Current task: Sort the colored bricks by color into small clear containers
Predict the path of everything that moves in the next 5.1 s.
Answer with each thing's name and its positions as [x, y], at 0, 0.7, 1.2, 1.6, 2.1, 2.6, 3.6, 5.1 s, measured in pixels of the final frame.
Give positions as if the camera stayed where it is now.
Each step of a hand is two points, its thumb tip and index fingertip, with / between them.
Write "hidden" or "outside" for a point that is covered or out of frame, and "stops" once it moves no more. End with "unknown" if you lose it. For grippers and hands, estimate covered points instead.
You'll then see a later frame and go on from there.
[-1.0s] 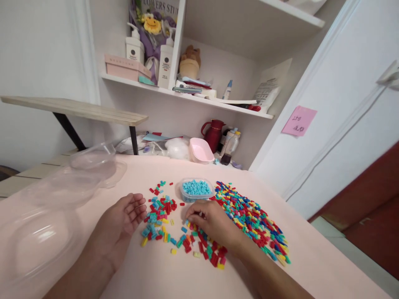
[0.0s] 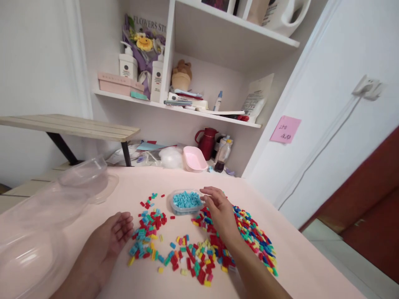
left hand: [125, 218]/[127, 216] [129, 217]/[133, 218] [121, 217]/[124, 216] [146, 224]/[145, 225] [131, 218]/[134, 216] stops
right hand: [205, 195]/[200, 192] outside/[132, 262] [175, 245]/[161, 231] [178, 236]/[168, 230] [186, 256]/[179, 253] [163, 265]/[147, 257] [176, 256]/[165, 243] [173, 253]/[161, 237]

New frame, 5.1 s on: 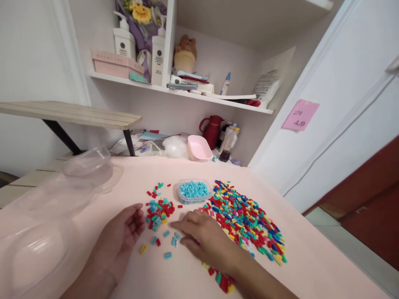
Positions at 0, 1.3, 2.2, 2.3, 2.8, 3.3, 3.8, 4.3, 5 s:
right hand: [183, 242]/[170, 226] [209, 202]/[201, 199] [183, 238]/[172, 231] [180, 241]/[170, 239] [209, 195]/[203, 188] [183, 243]/[169, 238] [174, 254]/[173, 257] [213, 188]/[210, 184] [176, 258]/[160, 251]

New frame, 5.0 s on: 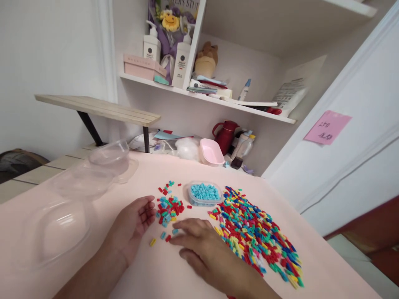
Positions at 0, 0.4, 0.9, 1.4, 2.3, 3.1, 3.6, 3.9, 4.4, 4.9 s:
light blue brick: [175, 232] [186, 219] hidden hidden hidden hidden hidden hidden hidden hidden
light blue brick: [163, 235] [163, 235] [163, 235] [180, 234] [205, 232] [203, 236] hidden hidden hidden hidden
red brick: [168, 238] [168, 238] [168, 238] [168, 238] [168, 238] [168, 238] [168, 238] [168, 238] [201, 233] hidden
left hand: [153, 202]/[153, 199] [153, 203]/[153, 201] [153, 201]/[152, 199] [150, 202]/[152, 197] [154, 201]/[154, 199] [154, 201]/[155, 199] [152, 201]/[153, 198] [143, 196]/[150, 190] [156, 211]/[162, 206] [164, 209]/[173, 210]
right hand: [185, 255]/[170, 245] [197, 234]/[181, 227] [213, 217]/[199, 207] [161, 298]/[147, 255] [213, 234]/[211, 234] [209, 242]/[206, 238] [227, 197]/[222, 187] [211, 216]/[200, 207] [205, 240]/[205, 246] [205, 231]/[193, 224]

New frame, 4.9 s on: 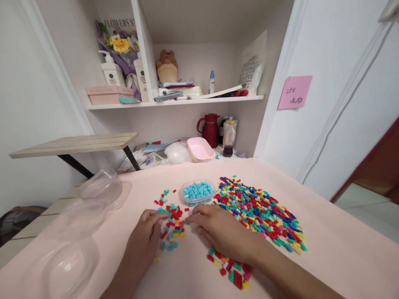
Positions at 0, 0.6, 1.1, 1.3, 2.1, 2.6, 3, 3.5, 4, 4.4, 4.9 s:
yellow brick: [156, 260] [173, 257] stops
left hand: [159, 222]/[170, 220] [168, 245]/[180, 245] [160, 235]/[173, 230] [166, 243]/[184, 237] [160, 230]/[172, 226] [157, 228]/[170, 225] [158, 230]/[172, 229] [158, 230]/[171, 229] [159, 230]/[171, 229] [159, 231]/[172, 230] [160, 228]/[171, 226]
right hand: [199, 231]/[188, 228] [196, 239]/[187, 231] [200, 233]/[181, 233] [202, 223]/[189, 219] [201, 202]/[200, 202] [206, 201]/[200, 201] [191, 241]/[176, 236] [193, 237]/[185, 236] [193, 240]/[187, 239] [202, 198]/[198, 193] [206, 226]/[195, 225]

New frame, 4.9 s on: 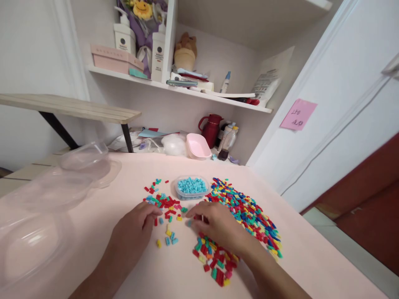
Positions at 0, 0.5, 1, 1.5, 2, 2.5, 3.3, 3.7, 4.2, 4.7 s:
light blue brick: [175, 241] [175, 241] [175, 241] [175, 241] [175, 241] [175, 241] [175, 241] [175, 246] [193, 189] hidden
left hand: [149, 216]/[160, 216] [151, 219]/[162, 221] [149, 218]/[161, 221] [151, 220]/[164, 223] [151, 219]/[163, 223] [152, 220]/[164, 224] [152, 220]/[164, 223] [152, 219]/[163, 224] [151, 218]/[164, 223] [151, 216]/[163, 219]
right hand: [197, 221]/[186, 219] [201, 193]/[198, 192] [198, 217]/[193, 216] [197, 194]/[193, 192] [204, 199]/[195, 190] [198, 206]/[186, 191] [181, 240]/[175, 241] [176, 254]/[175, 245] [195, 196]/[190, 189] [184, 230]/[171, 228]

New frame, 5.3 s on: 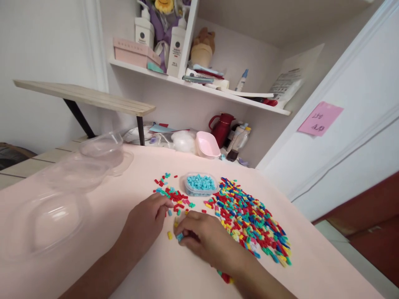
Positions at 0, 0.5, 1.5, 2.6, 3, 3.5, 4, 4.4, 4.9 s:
light blue brick: [180, 238] [188, 218] hidden hidden hidden hidden hidden hidden hidden
light blue brick: [175, 233] [175, 233] [190, 228] hidden hidden hidden hidden hidden hidden
left hand: [161, 206]/[172, 210] [160, 206]/[171, 210] [156, 201]/[166, 203] [147, 198]/[155, 189] [156, 203]/[170, 200] [161, 205]/[174, 211] [159, 209]/[172, 212] [161, 208]/[175, 209] [159, 204]/[170, 205]
right hand: [184, 240]/[176, 240] [190, 223]/[187, 225] [195, 231]/[187, 228] [197, 220]/[186, 224] [194, 216]/[181, 200] [193, 215]/[189, 219] [188, 223]/[186, 226] [185, 215]/[175, 208] [211, 183]/[208, 181]

